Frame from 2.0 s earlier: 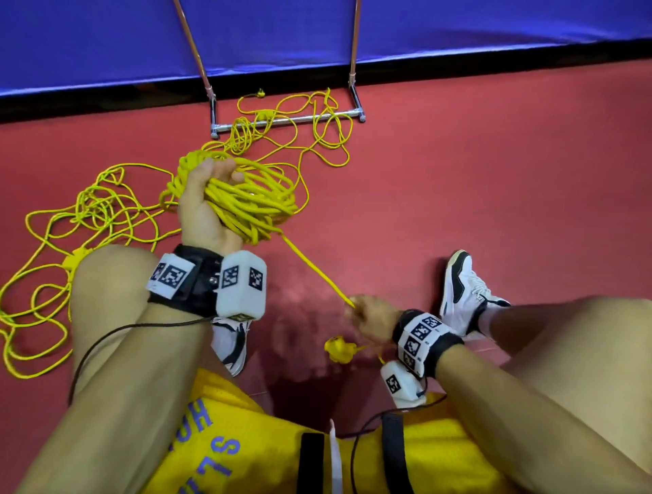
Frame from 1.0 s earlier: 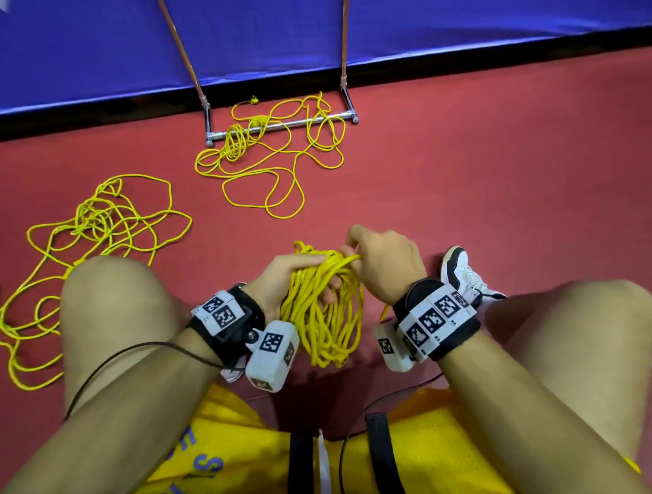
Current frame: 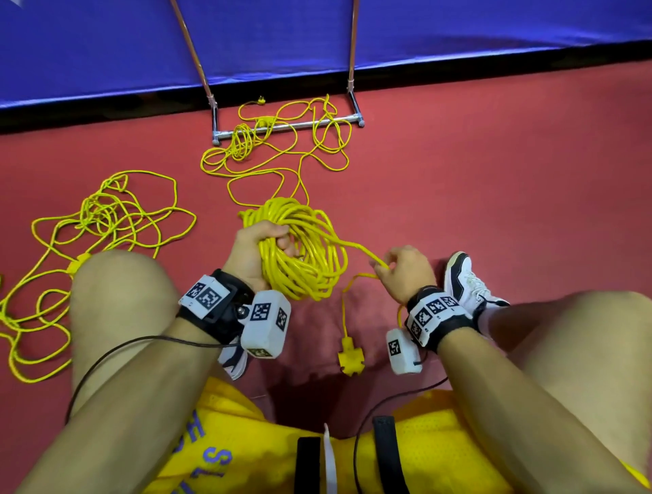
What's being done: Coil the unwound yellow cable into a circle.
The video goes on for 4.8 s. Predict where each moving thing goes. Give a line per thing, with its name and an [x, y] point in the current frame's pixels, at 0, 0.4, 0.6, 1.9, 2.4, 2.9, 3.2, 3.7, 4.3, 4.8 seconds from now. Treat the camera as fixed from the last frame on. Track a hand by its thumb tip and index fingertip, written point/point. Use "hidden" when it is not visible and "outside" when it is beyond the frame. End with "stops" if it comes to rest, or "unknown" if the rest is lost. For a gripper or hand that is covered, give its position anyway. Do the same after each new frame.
yellow extension cable: [301, 250] [322, 273] [308, 253] [306, 226] [207, 194] [336, 295] [336, 295] [340, 304] [294, 233] [239, 211]
left hand: [290, 230]/[282, 237] [317, 261]/[317, 260] [299, 242]/[297, 238] [269, 197]/[298, 189] [243, 184]/[225, 198] [337, 284]/[350, 285] [333, 272]/[357, 272] [353, 286]/[355, 290] [266, 206]/[272, 208] [211, 178]/[217, 192]
right hand: [371, 264]/[385, 268] [382, 244]/[392, 250] [349, 301]/[349, 304] [328, 311]/[338, 334] [360, 299]/[362, 300] [364, 215]/[382, 226] [351, 227]/[373, 251] [345, 237]/[376, 261] [353, 263]/[360, 294] [363, 323]/[366, 324]

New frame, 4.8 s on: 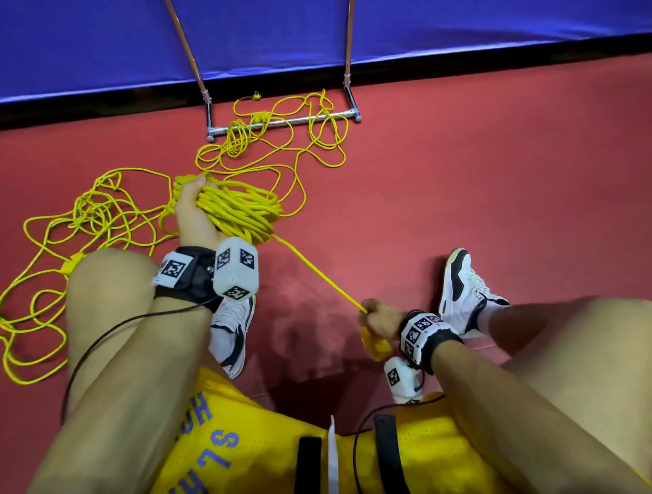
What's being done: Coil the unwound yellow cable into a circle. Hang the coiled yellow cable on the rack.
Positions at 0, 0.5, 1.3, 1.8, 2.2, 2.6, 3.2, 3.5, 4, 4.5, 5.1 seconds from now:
yellow extension cable: [234, 210] [250, 228] [338, 326] [319, 326] [327, 289] [304, 182] outside outside outside outside hidden
left hand: [205, 176]/[211, 192] [285, 239]/[259, 243] [363, 310]/[362, 309] [345, 318]/[352, 301] [338, 243]/[337, 254] [310, 220]/[270, 146] outside outside outside outside unknown
right hand: [361, 321]/[364, 323] [336, 282]/[329, 279] [350, 269]/[330, 262] [337, 313]/[314, 273] [349, 259]/[348, 240] [345, 164]/[356, 153] [326, 29]/outside outside outside outside unknown

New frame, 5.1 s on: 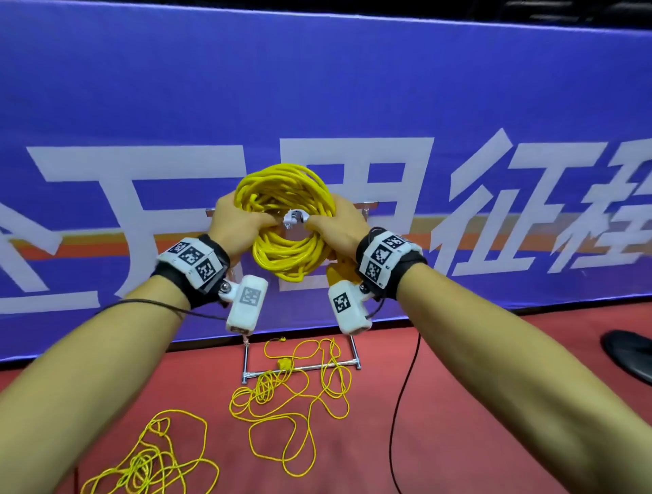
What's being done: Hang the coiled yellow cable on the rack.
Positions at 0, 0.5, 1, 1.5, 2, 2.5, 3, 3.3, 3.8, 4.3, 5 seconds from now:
yellow extension cable: [287, 219] [282, 210] [305, 219] [336, 206] [352, 215] [348, 219] stops
left hand: [282, 222]/[276, 203] [275, 205]/[268, 192] [296, 193]/[302, 204] [340, 200]/[331, 191] [351, 212]/[345, 208] [343, 222]/[332, 210] [340, 220]/[335, 209] [341, 219]/[336, 210] [340, 219]/[321, 200] [341, 219]/[319, 199] [341, 221]/[335, 210]
right hand: [305, 220]/[315, 219] [296, 208]/[301, 200] [319, 221]/[321, 216] [341, 204]/[342, 201] [358, 210]/[355, 204] [347, 215]/[338, 207] [348, 218]/[344, 208] [360, 213]/[349, 205] [334, 191]/[335, 194] [345, 193]/[338, 183] [351, 211]/[350, 202]

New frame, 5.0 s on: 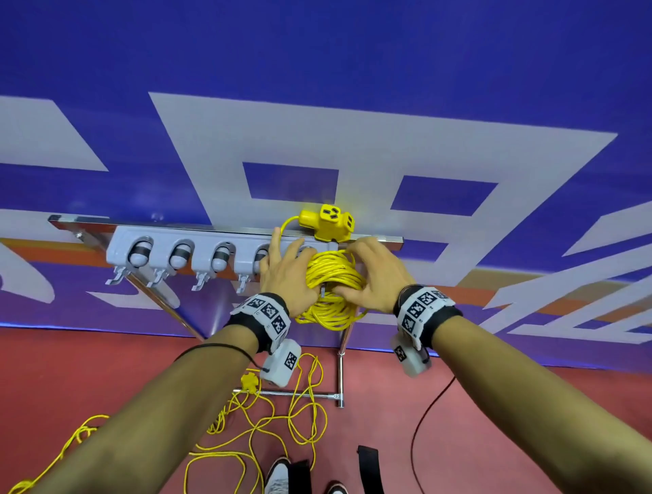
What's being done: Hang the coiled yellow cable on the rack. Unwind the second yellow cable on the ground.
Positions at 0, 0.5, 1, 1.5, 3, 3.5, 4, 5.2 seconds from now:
yellow extension cable: [330, 285] [330, 277] [324, 277] [320, 274] [326, 289] [318, 291] [314, 304] hidden
left hand: [318, 287]/[314, 255] [321, 299]/[317, 251] [319, 292]/[318, 250] [312, 294]/[315, 249] [313, 308]/[314, 275] [292, 329]/[281, 342] [212, 376]/[216, 353] [229, 424]/[219, 410]
right hand: [337, 288]/[343, 253] [346, 287]/[344, 261] [327, 285]/[335, 263] [328, 286]/[332, 264] [336, 299]/[342, 277] [311, 327]/[314, 309] [241, 388]/[249, 363] [268, 427]/[281, 415]

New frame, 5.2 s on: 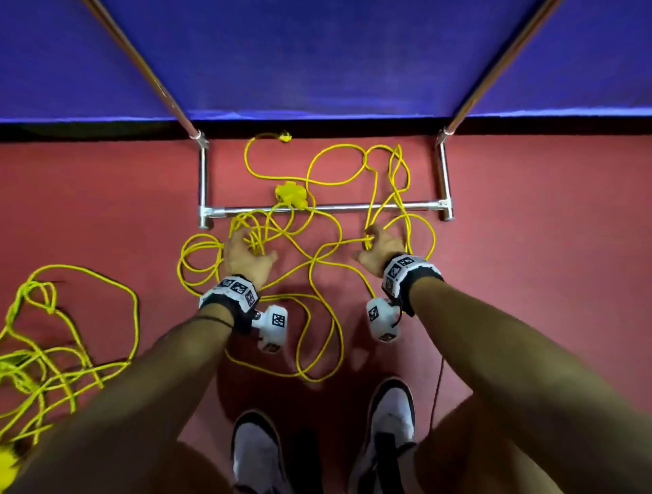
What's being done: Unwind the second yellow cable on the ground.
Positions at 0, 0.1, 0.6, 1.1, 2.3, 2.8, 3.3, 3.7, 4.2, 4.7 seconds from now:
yellow extension cable: [306, 250] [306, 250] [307, 248] [288, 252] [272, 430] outside outside outside outside outside
left hand: [277, 252]/[251, 234] [278, 256]/[245, 233] [273, 261]/[251, 248] [288, 296]/[277, 293] [241, 449]/[261, 489] outside outside outside outside outside
right hand: [352, 250]/[368, 232] [350, 253]/[372, 235] [340, 261]/[373, 231] [299, 226]/[335, 213] outside outside outside outside outside outside

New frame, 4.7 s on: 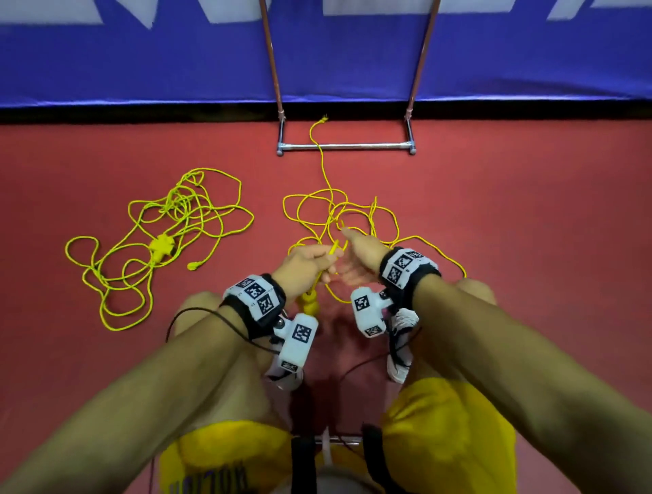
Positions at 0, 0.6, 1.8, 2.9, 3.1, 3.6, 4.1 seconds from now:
yellow extension cable: [334, 229] [338, 230] [340, 228] [340, 219] [340, 213] [330, 201] [333, 204]
left hand: [336, 256]/[342, 258] [339, 255]/[353, 263] [355, 234]/[362, 219] [350, 253]/[355, 252] [332, 233]/[336, 238] [327, 212]/[333, 212] [335, 203]/[337, 215]
right hand: [338, 230]/[340, 255] [334, 159]/[338, 165] [350, 176]/[340, 201] [342, 230]/[342, 240] [347, 232]/[343, 229] [327, 235]/[332, 239] [335, 219]/[342, 214]

